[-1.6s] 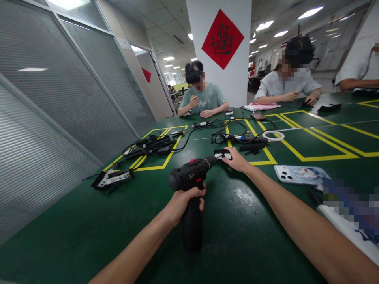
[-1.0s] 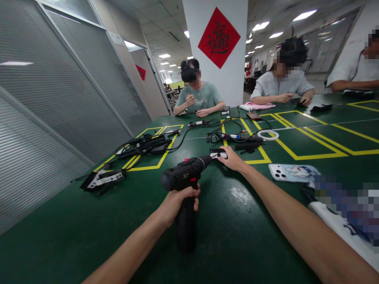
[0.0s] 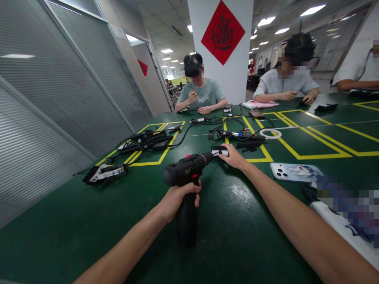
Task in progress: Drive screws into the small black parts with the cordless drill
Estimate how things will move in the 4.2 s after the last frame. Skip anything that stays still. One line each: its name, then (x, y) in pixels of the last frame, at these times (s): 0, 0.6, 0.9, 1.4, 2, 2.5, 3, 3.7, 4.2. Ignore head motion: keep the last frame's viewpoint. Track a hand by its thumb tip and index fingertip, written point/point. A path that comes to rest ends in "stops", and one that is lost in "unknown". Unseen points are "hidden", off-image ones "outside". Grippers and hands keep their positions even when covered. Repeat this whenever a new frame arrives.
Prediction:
black cordless drill: (186, 182) (185, 182) (186, 182) (177, 184) (185, 186) (184, 184) (182, 186) (183, 184) (185, 183)
left hand: (198, 187)/(202, 184) (198, 187)/(202, 183) (197, 187)/(204, 182) (189, 189)/(195, 184) (195, 192)/(201, 187) (194, 191)/(200, 186) (193, 193)/(200, 188) (195, 189)/(200, 185) (197, 189)/(201, 185)

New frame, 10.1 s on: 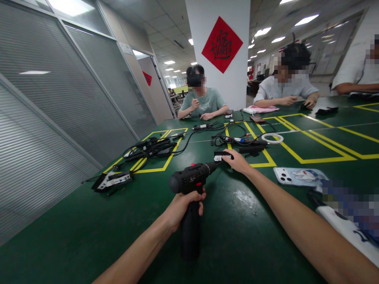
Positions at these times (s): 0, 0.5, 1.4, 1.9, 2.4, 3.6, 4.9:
black cordless drill: (191, 190) (190, 190) (190, 190) (189, 190) (190, 189) (219, 227) (222, 227)
left hand: (202, 196)/(206, 192) (202, 196)/(205, 192) (201, 195)/(205, 192) (200, 194)/(205, 192) (202, 194)/(207, 188) (211, 249)/(223, 209) (221, 168)/(223, 159)

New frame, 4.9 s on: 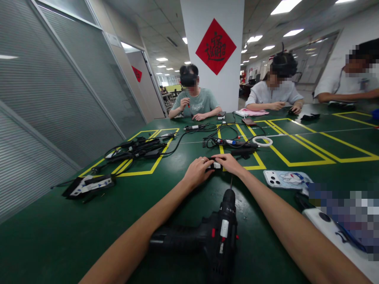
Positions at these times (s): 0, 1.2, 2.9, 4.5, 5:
small black bracket: (216, 161) (209, 165) hidden (63, 236) (83, 219)
white plastic insert: (216, 166) (208, 160) (213, 160) hidden (79, 214)
left hand: (213, 172)/(215, 163) (208, 164)/(208, 162) (106, 191)/(99, 185) unknown
right hand: (216, 159)/(211, 157) (213, 161)/(213, 162) (216, 155)/(214, 157) (238, 151)/(232, 158) (237, 153)/(230, 159)

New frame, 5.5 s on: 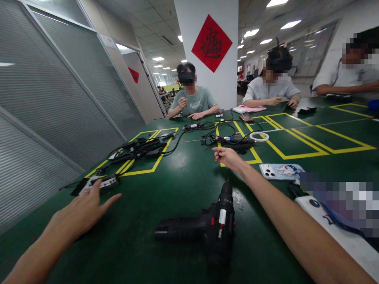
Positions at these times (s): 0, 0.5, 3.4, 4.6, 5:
small black bracket: (90, 219) (86, 226) hidden hidden hidden
white plastic insert: (84, 214) (77, 220) hidden hidden hidden
left hand: (118, 192)/(102, 180) (211, 176)/(212, 163) unknown
right hand: (219, 156)/(214, 150) (204, 169)/(201, 167) (233, 152)/(228, 152) stops

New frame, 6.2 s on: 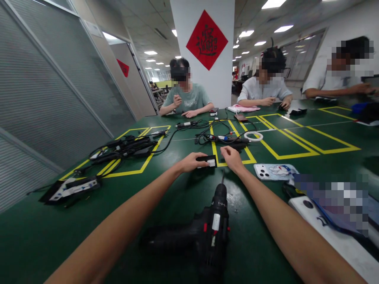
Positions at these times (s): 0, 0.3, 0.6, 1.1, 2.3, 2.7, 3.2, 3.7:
black cordless drill: (204, 231) (204, 231) (204, 231) (204, 231) (206, 233) (210, 229) (215, 173) (263, 167)
left hand: (208, 164)/(210, 158) (212, 166)/(215, 157) (212, 166)/(213, 158) (212, 168)/(212, 156) (196, 250)/(205, 221) (202, 245)/(210, 205) (228, 194)/(228, 179) (212, 166)/(212, 156)
right hand: (222, 150)/(220, 151) (210, 161)/(211, 155) (210, 161)/(211, 157) (211, 161)/(210, 155) (234, 160)/(230, 159) (240, 161)/(235, 155) (225, 221)/(221, 174) (245, 168)/(243, 161)

